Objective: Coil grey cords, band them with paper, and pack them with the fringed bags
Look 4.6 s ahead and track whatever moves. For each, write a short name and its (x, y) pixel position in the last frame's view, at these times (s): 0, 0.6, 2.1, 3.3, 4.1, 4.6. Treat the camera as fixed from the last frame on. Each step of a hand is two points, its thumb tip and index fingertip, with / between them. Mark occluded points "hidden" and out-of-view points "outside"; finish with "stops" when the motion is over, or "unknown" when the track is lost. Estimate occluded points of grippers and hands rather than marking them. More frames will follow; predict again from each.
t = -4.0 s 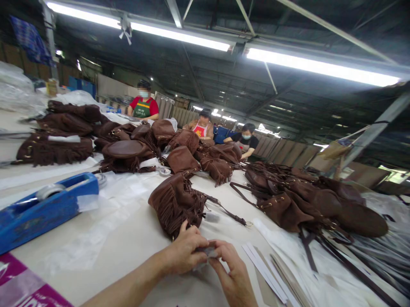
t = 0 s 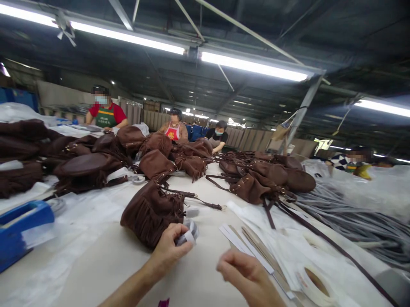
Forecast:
coiled grey cord: (189, 232) (189, 232) (195, 240) (197, 243) (196, 252) (195, 255)
white paper band: (184, 238) (189, 237) (193, 244) (195, 250) stops
left hand: (189, 244)/(190, 240) (189, 244)/(190, 237) (194, 248)/(196, 252) (190, 242)/(196, 245) (184, 256)/(195, 247) (182, 259)/(192, 250)

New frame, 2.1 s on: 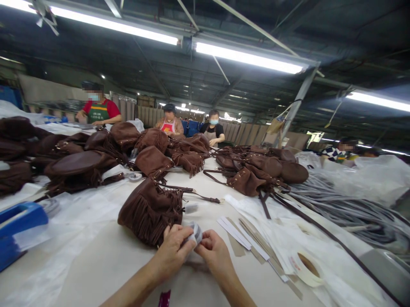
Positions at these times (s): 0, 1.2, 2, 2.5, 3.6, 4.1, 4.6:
coiled grey cord: (194, 234) (189, 237) (183, 238) (178, 238) (202, 256) (170, 246) (123, 232)
brown fringed bag: (151, 211) (151, 211) (151, 211) (151, 211) (151, 218) (154, 217) (145, 200)
left hand: (193, 242)/(196, 245) (189, 236)/(195, 238) (184, 250)/(195, 241) (182, 253)/(192, 244) (193, 265)/(193, 270) (128, 268)/(143, 265) (143, 236)/(151, 238)
right hand: (193, 244)/(200, 242) (199, 243)/(201, 249) (204, 243)/(208, 261) (202, 244)/(208, 261) unknown

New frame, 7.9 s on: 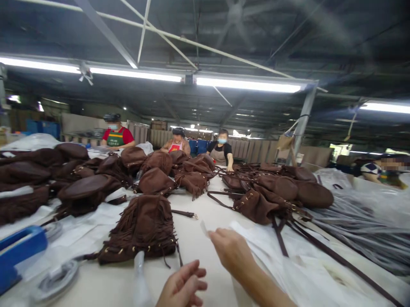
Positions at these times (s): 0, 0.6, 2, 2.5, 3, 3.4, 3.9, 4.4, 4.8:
translucent plastic sleeve: (206, 230) outside outside outside outside outside outside outside outside
right hand: (215, 243)/(209, 246) outside outside unknown

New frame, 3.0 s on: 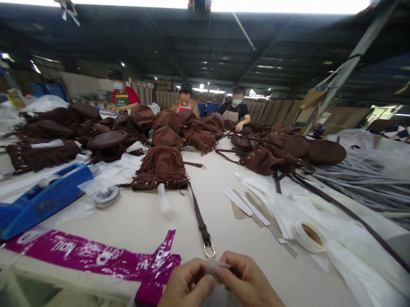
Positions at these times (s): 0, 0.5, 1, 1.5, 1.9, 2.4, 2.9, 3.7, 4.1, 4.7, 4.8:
translucent plastic sleeve: (215, 275) (216, 289) (203, 283) (188, 277) (176, 277) (183, 268) (180, 266) (179, 257) (184, 254) stops
left hand: (214, 284)/(217, 285) (210, 275)/(201, 287) unknown
right hand: (213, 269)/(224, 282) (220, 258)/(229, 274) (204, 246)/(203, 231) (180, 243)/(183, 231) (181, 227)/(184, 219) (180, 238)/(183, 226) (181, 241)/(181, 227) (182, 241)/(182, 237) (188, 235)/(187, 233) (186, 239)/(189, 235) (187, 238)/(189, 237)

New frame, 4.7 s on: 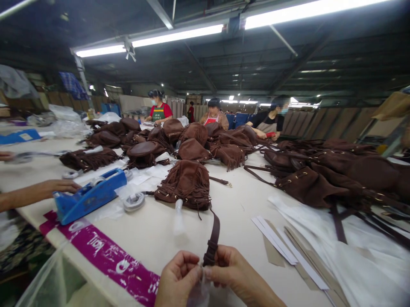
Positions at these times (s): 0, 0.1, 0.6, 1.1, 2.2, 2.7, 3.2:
translucent plastic sleeve: (200, 292) (201, 292) (209, 298) outside (226, 303) (226, 292) (216, 280)
left hand: (203, 265)/(197, 265) (203, 263)/(197, 263) (213, 269)/(207, 265) (227, 271)/(227, 260) (222, 274)/(223, 274) (226, 281)/(226, 268) (211, 262)/(217, 253)
right hand: (204, 274)/(208, 269) (205, 273)/(207, 270) (217, 281)/(216, 280) (226, 285)/(228, 287) (234, 282)/(238, 292) (229, 272)/(237, 285) (215, 243)/(216, 245)

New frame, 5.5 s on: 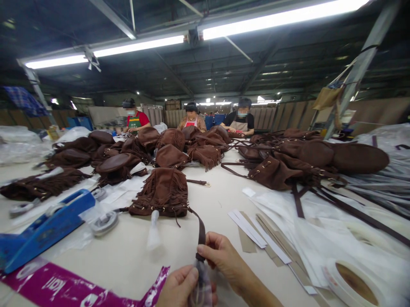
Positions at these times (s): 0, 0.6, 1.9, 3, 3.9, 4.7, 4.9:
translucent plastic sleeve: (202, 285) (202, 290) (206, 287) (200, 280) (203, 254) (189, 226) (183, 227)
left hand: (199, 266)/(207, 275) (200, 264)/(207, 264) (205, 279)/(214, 278) (201, 257)/(199, 264) (198, 223)/(199, 233) (196, 245)/(193, 238) (188, 250)/(187, 241)
right hand: (196, 248)/(205, 253) (196, 240)/(202, 249) (197, 248)/(203, 251) (207, 267)/(210, 270) (206, 243)/(209, 246) (186, 215)/(190, 216) (183, 213)/(188, 215)

